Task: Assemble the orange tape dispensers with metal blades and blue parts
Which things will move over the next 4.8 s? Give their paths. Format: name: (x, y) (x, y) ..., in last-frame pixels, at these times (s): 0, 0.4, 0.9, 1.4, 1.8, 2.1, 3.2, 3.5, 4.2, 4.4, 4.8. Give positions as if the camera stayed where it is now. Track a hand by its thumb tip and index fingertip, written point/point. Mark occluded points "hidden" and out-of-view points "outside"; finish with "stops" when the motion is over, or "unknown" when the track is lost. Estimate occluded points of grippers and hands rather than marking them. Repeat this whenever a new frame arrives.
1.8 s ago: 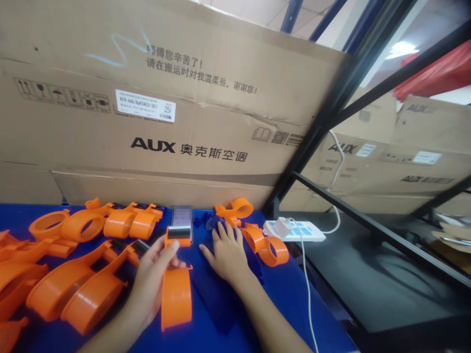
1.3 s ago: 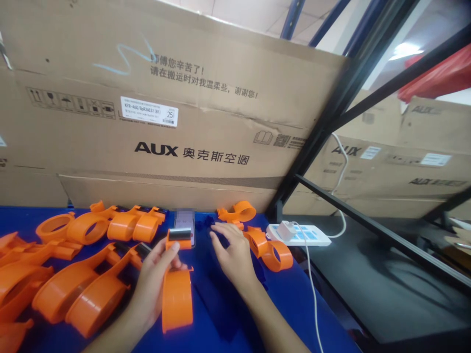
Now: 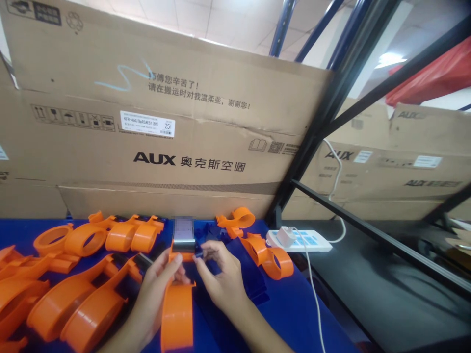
orange tape dispenser: (177, 304) (176, 303) (178, 299) (178, 299) (180, 299) (176, 296) (186, 286) (186, 286) (186, 293) (186, 295) (185, 300)
blue plastic plate: (199, 252) (196, 255) (191, 264) (191, 269) (190, 269) (189, 271) (186, 261) (186, 262) hidden hidden hidden
left hand: (182, 255)/(181, 255) (182, 254)/(182, 256) (183, 255)/(182, 260) (187, 259)/(186, 260) (187, 261)/(185, 259) (185, 264)/(186, 258) (193, 266)/(191, 248) (194, 266)/(191, 251) unknown
right hand: (200, 256)/(201, 248) (197, 256)/(204, 265) (196, 258)/(203, 268) (194, 269)/(199, 274) (195, 269)/(199, 273) (194, 274)/(199, 275) (194, 262)/(201, 251) (195, 262)/(201, 247) (212, 241)/(205, 244) (231, 234)/(235, 230) (237, 236)/(239, 235)

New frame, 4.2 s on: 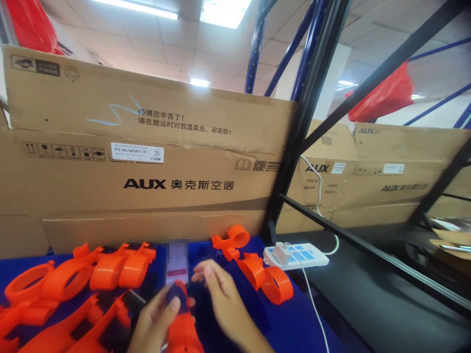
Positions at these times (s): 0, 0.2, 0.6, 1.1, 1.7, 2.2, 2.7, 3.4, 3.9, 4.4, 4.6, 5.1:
orange tape dispenser: (179, 333) (179, 336) (178, 342) outside outside (174, 319) (189, 306) (190, 304) (159, 294) (158, 294) (156, 292) (189, 327)
blue plastic plate: hidden hidden hidden hidden (159, 295) (172, 285) (184, 276) (185, 277) (182, 297) (183, 297) (180, 296) (181, 290)
small blue plastic part: hidden hidden (231, 261) (215, 257) (182, 283) (191, 270) hidden hidden hidden hidden hidden hidden
right hand: (204, 267)/(198, 271) (225, 257)/(229, 252) (231, 258)/(233, 257) (215, 257)/(211, 255) (185, 297)/(180, 272) (198, 279)/(193, 263) (192, 288)/(187, 274) (192, 288)/(188, 269) (183, 318)/(183, 273) (184, 316)/(183, 272) (183, 315)/(183, 271) (194, 277)/(197, 306)

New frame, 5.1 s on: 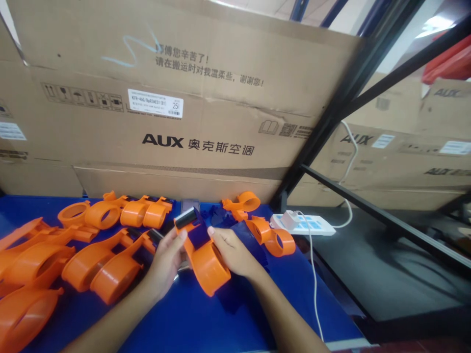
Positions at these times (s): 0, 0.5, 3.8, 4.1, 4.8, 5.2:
orange tape dispenser: (205, 259) (201, 244) (107, 277) (101, 277) (105, 278) (109, 279)
orange tape dispenser: hidden hidden (47, 278) (60, 278) (102, 288) (174, 298)
left hand: (187, 229)/(192, 223) (180, 222)/(184, 220) (42, 260)/(55, 250) (49, 257)/(63, 248) (86, 264)/(112, 253) (172, 273)/(174, 278)
right hand: (210, 225)/(212, 247) (206, 232)/(200, 217) (130, 252)/(125, 251) (100, 291)/(121, 247) (118, 297)/(133, 249) (188, 244)/(191, 231)

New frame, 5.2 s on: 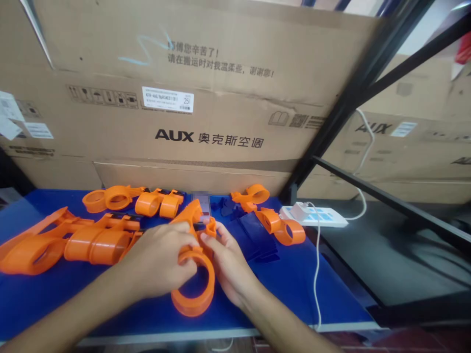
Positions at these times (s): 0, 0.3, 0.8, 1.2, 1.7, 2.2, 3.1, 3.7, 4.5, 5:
orange tape dispenser: (193, 275) (203, 253) (211, 258) (210, 259) (210, 259) (210, 259) (209, 255) (209, 254) (217, 247) (219, 240)
orange tape dispenser: (210, 233) (247, 245) (242, 225) (234, 231) (207, 233) (184, 226) (181, 230) (178, 226) stops
left hand: (190, 254)/(192, 259) (211, 275)/(219, 269) (215, 285)/(231, 274) (216, 256)/(219, 234) (199, 210)/(205, 206) (184, 203)/(183, 211) (182, 206)/(180, 214) (177, 203)/(176, 214) (178, 205)/(174, 209) unknown
right hand: (203, 229)/(204, 219) (247, 210)/(248, 200) (241, 196)/(240, 186) (234, 194)/(227, 190) (219, 196)/(208, 190) (204, 245)/(199, 241) (226, 241)/(212, 235) (230, 240)/(212, 230) (231, 229)/(208, 223) (221, 240)/(205, 238)

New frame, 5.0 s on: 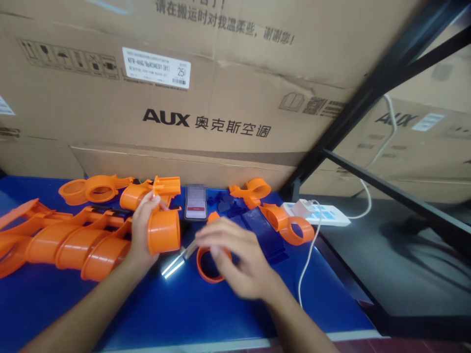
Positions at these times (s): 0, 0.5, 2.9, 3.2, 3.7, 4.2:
orange tape dispenser: (166, 224) (165, 222) (172, 235) (178, 245) stops
metal blade: (175, 263) (179, 259) (212, 206) (212, 196) (215, 202) (203, 198)
metal blade: (171, 270) (167, 272) (182, 294) stops
right hand: (217, 247)/(198, 245) (179, 277)/(170, 262) (210, 212)/(208, 213) (210, 198)/(211, 200) (214, 203)/(215, 209) (218, 200)/(216, 197)

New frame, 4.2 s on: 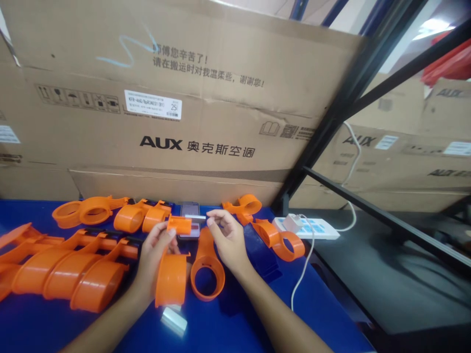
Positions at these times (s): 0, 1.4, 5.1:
right hand: (208, 219)/(207, 216) (205, 221)/(203, 220) (173, 272)/(174, 259)

